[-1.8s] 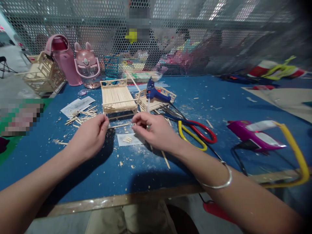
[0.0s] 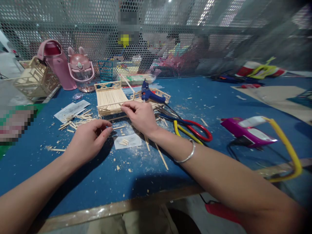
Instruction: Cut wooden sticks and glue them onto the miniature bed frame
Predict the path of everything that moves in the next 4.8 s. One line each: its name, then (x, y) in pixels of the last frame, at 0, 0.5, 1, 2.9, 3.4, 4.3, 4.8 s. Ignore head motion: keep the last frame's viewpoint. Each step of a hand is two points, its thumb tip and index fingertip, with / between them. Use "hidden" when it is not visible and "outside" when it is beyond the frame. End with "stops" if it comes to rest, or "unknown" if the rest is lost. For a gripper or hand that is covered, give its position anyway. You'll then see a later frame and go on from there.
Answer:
red and yellow handled scissors: (180, 124) (180, 124) (180, 124) (191, 118) (158, 93) (147, 109) (147, 113)
short wooden stick piece: (121, 107) (115, 116) (115, 127) (110, 124) (129, 112) (123, 124) (114, 119)
left hand: (112, 128)/(112, 128) (112, 125)/(113, 119) (117, 128)/(115, 128) (113, 124)/(116, 126) (127, 116)/(134, 112) (126, 124)/(130, 126) (118, 121)/(119, 131)
right hand: (122, 107)/(119, 108) (118, 116)/(114, 118) (116, 131)/(114, 133) (201, 125)/(192, 112) (137, 105)/(139, 93) (124, 126)/(129, 109) (131, 134)/(130, 119)

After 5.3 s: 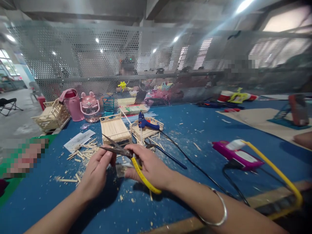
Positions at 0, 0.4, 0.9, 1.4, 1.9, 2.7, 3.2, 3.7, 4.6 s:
short wooden stick piece: (112, 150) (116, 155) (117, 156) (118, 157) (117, 157) (118, 158) (117, 158) (117, 154) (118, 155)
left hand: (112, 149)/(114, 160) (117, 153)/(123, 161) (118, 156)/(121, 166) (119, 157)/(121, 169) (118, 156)/(123, 164) (118, 157)/(122, 164) (118, 156)/(123, 165) (118, 154)/(120, 165) (118, 155)/(120, 166)
right hand: (122, 176)/(123, 151) (122, 183)/(121, 151) (124, 187)/(120, 155) (126, 188)/(120, 160) (125, 199)/(119, 152) (125, 203)/(119, 153) (124, 191)/(119, 157) (123, 179)/(122, 164) (127, 202)/(120, 154)

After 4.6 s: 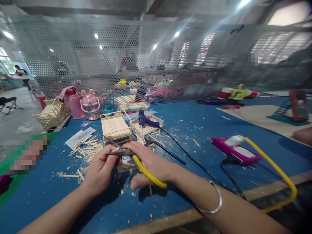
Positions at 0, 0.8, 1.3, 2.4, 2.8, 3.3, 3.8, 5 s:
red and yellow handled scissors: (133, 155) (132, 156) (132, 156) (132, 155) (133, 156) (134, 153) (142, 141) (142, 144)
short wooden stick piece: (118, 151) (119, 152) (119, 153) (118, 149) (120, 153) (121, 152) (128, 155) (128, 159)
left hand: (118, 150)/(120, 161) (120, 154)/(123, 163) (119, 152)/(123, 162) (118, 149)/(120, 162) (119, 152)/(120, 165) (122, 152)/(121, 166) (127, 157)/(131, 153) (126, 154)/(122, 146)
right hand: (127, 195)/(120, 150) (126, 196)/(119, 151) (125, 194)/(120, 152) (131, 182)/(120, 157) (126, 193)/(120, 154) (122, 166)/(125, 159) (128, 149)/(129, 140) (127, 155)/(130, 139)

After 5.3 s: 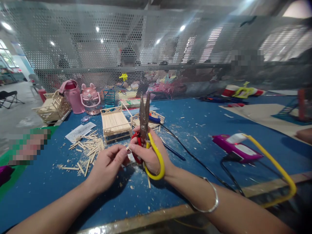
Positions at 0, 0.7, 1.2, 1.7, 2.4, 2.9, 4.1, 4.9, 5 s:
red and yellow handled scissors: (145, 137) (129, 149) (131, 152) (132, 148) (131, 149) (132, 150) (131, 149) (141, 137) (136, 141)
short wooden stick piece: (128, 149) (114, 143) (116, 145) (115, 140) (117, 145) (115, 144) (119, 148) (118, 140) (117, 140)
left hand: (128, 148)/(129, 158) (118, 140)/(119, 145) (119, 143)/(122, 151) (117, 140)/(119, 149) (119, 143)/(123, 149) (118, 142)/(121, 152) (119, 145)/(119, 159) (119, 139)/(121, 147) (118, 140)/(120, 147)
right hand: (129, 145)/(134, 131) (117, 178)/(119, 146) (118, 173)/(120, 152) (121, 158)/(122, 150) (119, 181)/(120, 148) (121, 159)/(123, 152) (118, 166)/(129, 151) (125, 148)/(130, 141) (124, 158)/(130, 140)

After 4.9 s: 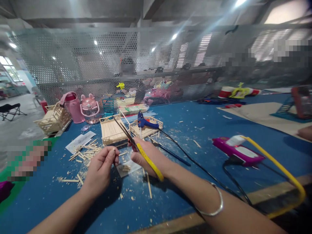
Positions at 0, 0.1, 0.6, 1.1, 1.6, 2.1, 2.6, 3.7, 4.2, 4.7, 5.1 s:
red and yellow handled scissors: (137, 146) (133, 149) (130, 155) (132, 156) (164, 150) (171, 150) stops
short wooden stick piece: (115, 150) (114, 150) (115, 155) (115, 152) (120, 155) (118, 155) (122, 161) hidden hidden hidden hidden
left hand: (116, 149)/(118, 157) (115, 150)/(118, 156) (117, 155)/(120, 166) (116, 153)/(117, 165) (120, 154)/(124, 160) (119, 156)/(121, 166) (122, 162)/(123, 174) (125, 173)/(128, 158) (124, 171)/(128, 149) (127, 171)/(135, 175) (129, 172)/(133, 175)
right hand: (122, 158)/(128, 150) (121, 167)/(128, 149) (121, 182)/(125, 152) (121, 168)/(132, 160) (166, 157)/(166, 157) (179, 155)/(186, 157) (124, 163)/(125, 166) (131, 163)/(134, 165) (130, 162)/(133, 164) (133, 163)/(136, 164) (132, 161)/(135, 163)

